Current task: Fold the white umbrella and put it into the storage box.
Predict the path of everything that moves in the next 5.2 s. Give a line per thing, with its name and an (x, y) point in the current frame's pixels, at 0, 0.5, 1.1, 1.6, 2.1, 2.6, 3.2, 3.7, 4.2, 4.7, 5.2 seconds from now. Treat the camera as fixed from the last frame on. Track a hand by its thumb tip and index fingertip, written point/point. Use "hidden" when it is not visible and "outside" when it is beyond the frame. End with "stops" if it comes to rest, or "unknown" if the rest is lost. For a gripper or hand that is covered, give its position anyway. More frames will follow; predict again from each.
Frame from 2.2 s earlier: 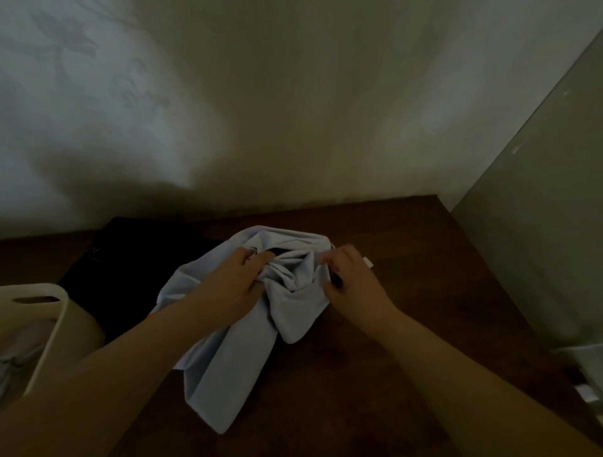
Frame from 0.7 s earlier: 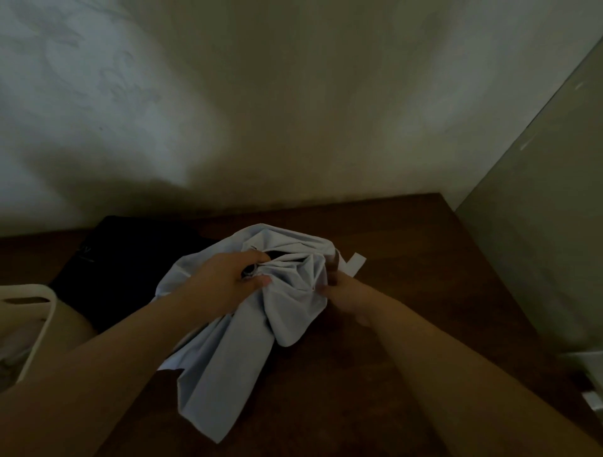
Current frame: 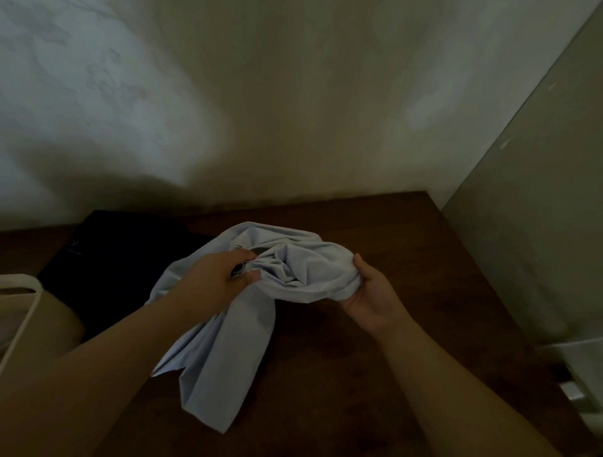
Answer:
white folding umbrella: (259, 294) (264, 288) (243, 296) (241, 298) (246, 297) (232, 294) (231, 300) (232, 302) (232, 304) (218, 313) (218, 296)
left hand: (261, 266)/(258, 245) (275, 257)/(280, 244) (258, 264)/(255, 251) (253, 271)/(255, 251) (258, 269)/(263, 251) (240, 265)/(243, 242) (244, 269)/(244, 246) (247, 268)/(244, 256) (243, 266)/(246, 250) (233, 268)/(242, 260) (213, 252)/(212, 254)
right hand: (349, 255)/(327, 255) (363, 257)/(350, 254) (277, 280)/(270, 252) (292, 305)/(294, 299) (311, 311)/(308, 296) (300, 277)/(296, 255) (279, 276)/(268, 248) (260, 269)/(257, 266) (269, 296)/(257, 284) (225, 328)/(226, 281) (275, 303)/(294, 280)

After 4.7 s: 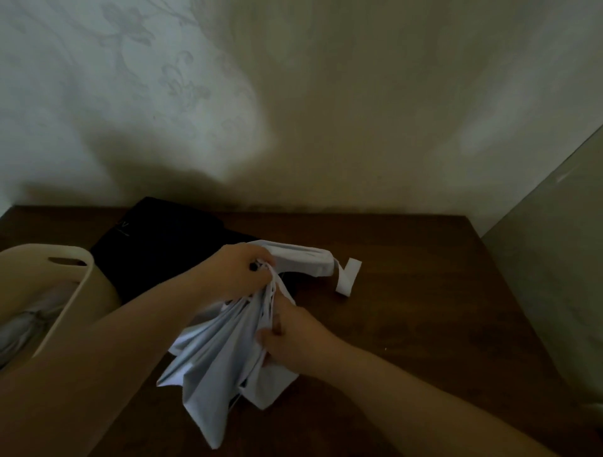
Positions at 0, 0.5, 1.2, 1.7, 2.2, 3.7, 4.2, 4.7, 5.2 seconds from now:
white folding umbrella: (250, 311) (251, 295) (254, 286) (257, 286) (260, 288) (278, 303) (286, 294) (289, 294) (303, 297)
left hand: (270, 269)/(278, 262) (253, 251)/(251, 253) (251, 258)/(253, 248) (252, 259)/(255, 249) (258, 260)/(261, 253) (285, 286)/(304, 261) (291, 279)/(298, 241) (285, 261)/(302, 252) (304, 269)/(312, 250)
right hand: (256, 327)/(261, 280) (306, 310)/(324, 290) (368, 245)/(358, 236) (366, 245)/(369, 244) (353, 244)/(361, 225) (296, 303)/(292, 265) (307, 277)/(303, 276) (304, 278)/(305, 278) (317, 282)/(318, 281)

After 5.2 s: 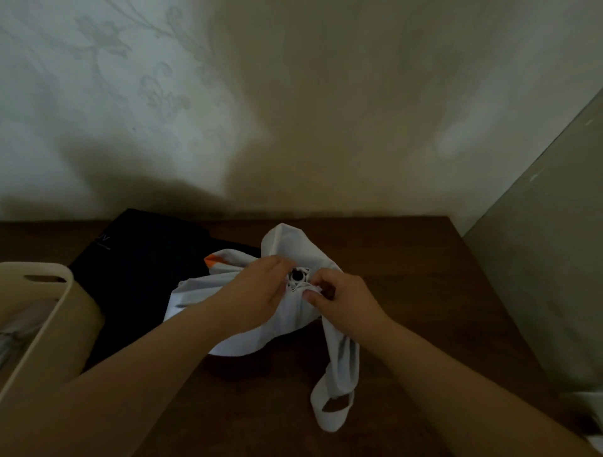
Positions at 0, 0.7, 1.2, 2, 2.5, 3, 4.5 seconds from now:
white folding umbrella: (289, 303) (281, 300) (291, 311) (290, 311) (276, 304) (265, 298) (260, 298)
left hand: (289, 276)/(297, 257) (288, 283)/(290, 255) (306, 301)/(309, 269) (301, 302)/(298, 268) (286, 283)/(291, 254) (274, 273)/(280, 245) (277, 279)/(277, 252)
right hand: (302, 288)/(303, 287) (375, 308)/(351, 286) (332, 268)/(334, 237) (297, 275)/(300, 278) (322, 311)/(317, 285) (333, 319)/(334, 314) (296, 275)/(285, 260)

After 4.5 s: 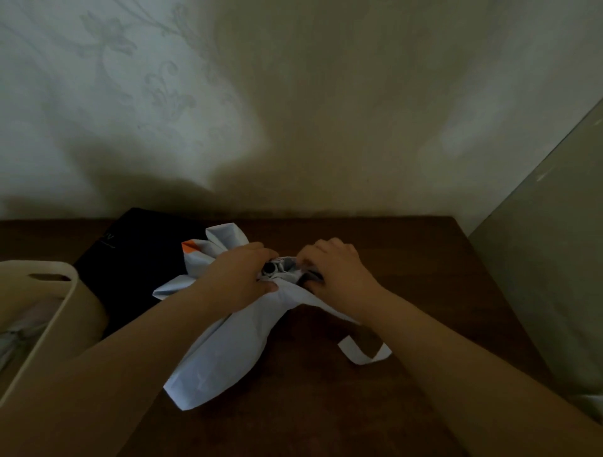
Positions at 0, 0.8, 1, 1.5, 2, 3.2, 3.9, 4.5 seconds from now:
white folding umbrella: (266, 298) (272, 298) (270, 298) (249, 293) (239, 295) (248, 290) (252, 291) (256, 291)
left hand: (283, 279)/(282, 252) (291, 273)/(291, 254) (285, 270)/(287, 253) (265, 263)/(266, 249) (258, 268)/(259, 243) (259, 264)/(258, 239) (260, 266)/(258, 240) (265, 266)/(264, 240)
right hand: (302, 275)/(290, 260) (321, 295)/(317, 295) (331, 290)/(332, 291) (348, 302)/(344, 300) (285, 316)/(282, 306) (349, 289)/(334, 269) (370, 278)/(353, 268) (366, 275)/(369, 272)

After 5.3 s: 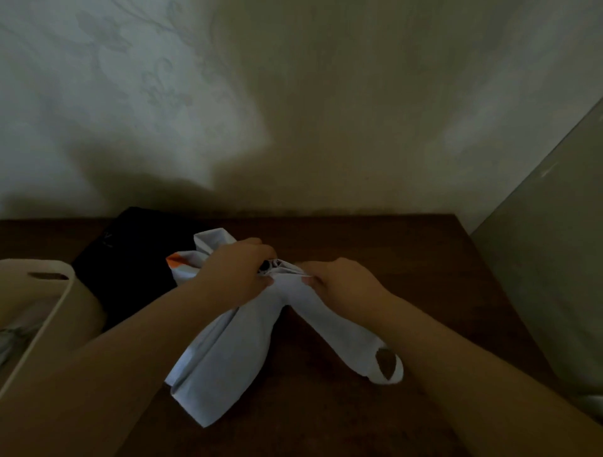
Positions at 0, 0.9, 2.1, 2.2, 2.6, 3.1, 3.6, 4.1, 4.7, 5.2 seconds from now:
white folding umbrella: (262, 298) (261, 305) (285, 274) (286, 273) (296, 272) (293, 267) (268, 189) (178, 130) (123, 140) (205, 239)
left hand: (278, 268)/(278, 249) (270, 267)/(282, 259) (287, 274)/(284, 276) (278, 264)/(277, 261) (287, 287)/(293, 268) (288, 263)/(282, 247) (240, 191)/(201, 188) (149, 122)/(80, 103) (103, 140)/(24, 115) (193, 228)/(190, 199)
right hand: (304, 276)/(296, 268) (290, 313)/(286, 277) (279, 297)/(294, 262) (279, 296)/(296, 261) (287, 297)/(294, 259) (325, 259)/(331, 232) (347, 204)/(357, 194) (232, 188)/(266, 123) (132, 182)/(194, 155) (216, 243)/(210, 222)

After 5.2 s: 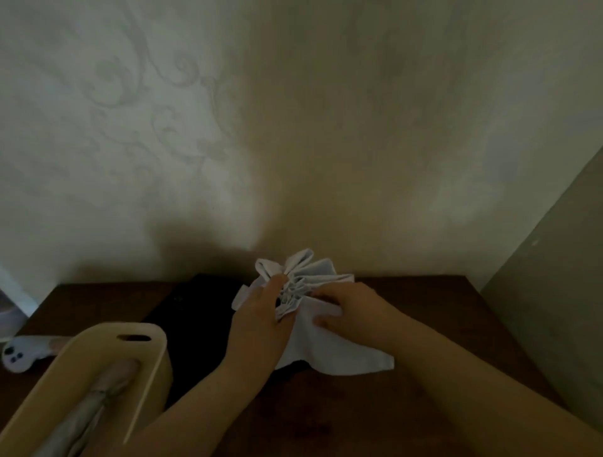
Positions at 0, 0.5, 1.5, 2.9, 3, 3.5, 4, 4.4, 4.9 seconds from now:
white folding umbrella: (301, 306) (318, 348) (321, 352) (325, 309) (322, 305) (310, 301) (311, 298) (314, 304) (316, 306)
left hand: (296, 298)/(288, 275) (316, 342)/(312, 320) (311, 350)/(301, 342) (339, 290)/(333, 217) (338, 292)/(340, 232) (309, 251)/(315, 248) (307, 266)/(311, 249) (318, 262)/(323, 249) (317, 266)/(319, 257)
right hand: (313, 309)/(301, 292) (328, 342)/(307, 327) (378, 333)/(383, 331) (347, 283)/(330, 247) (348, 279)/(328, 242) (351, 291)/(341, 253) (355, 285)/(344, 256) (368, 294)/(349, 268) (374, 295)/(351, 269)

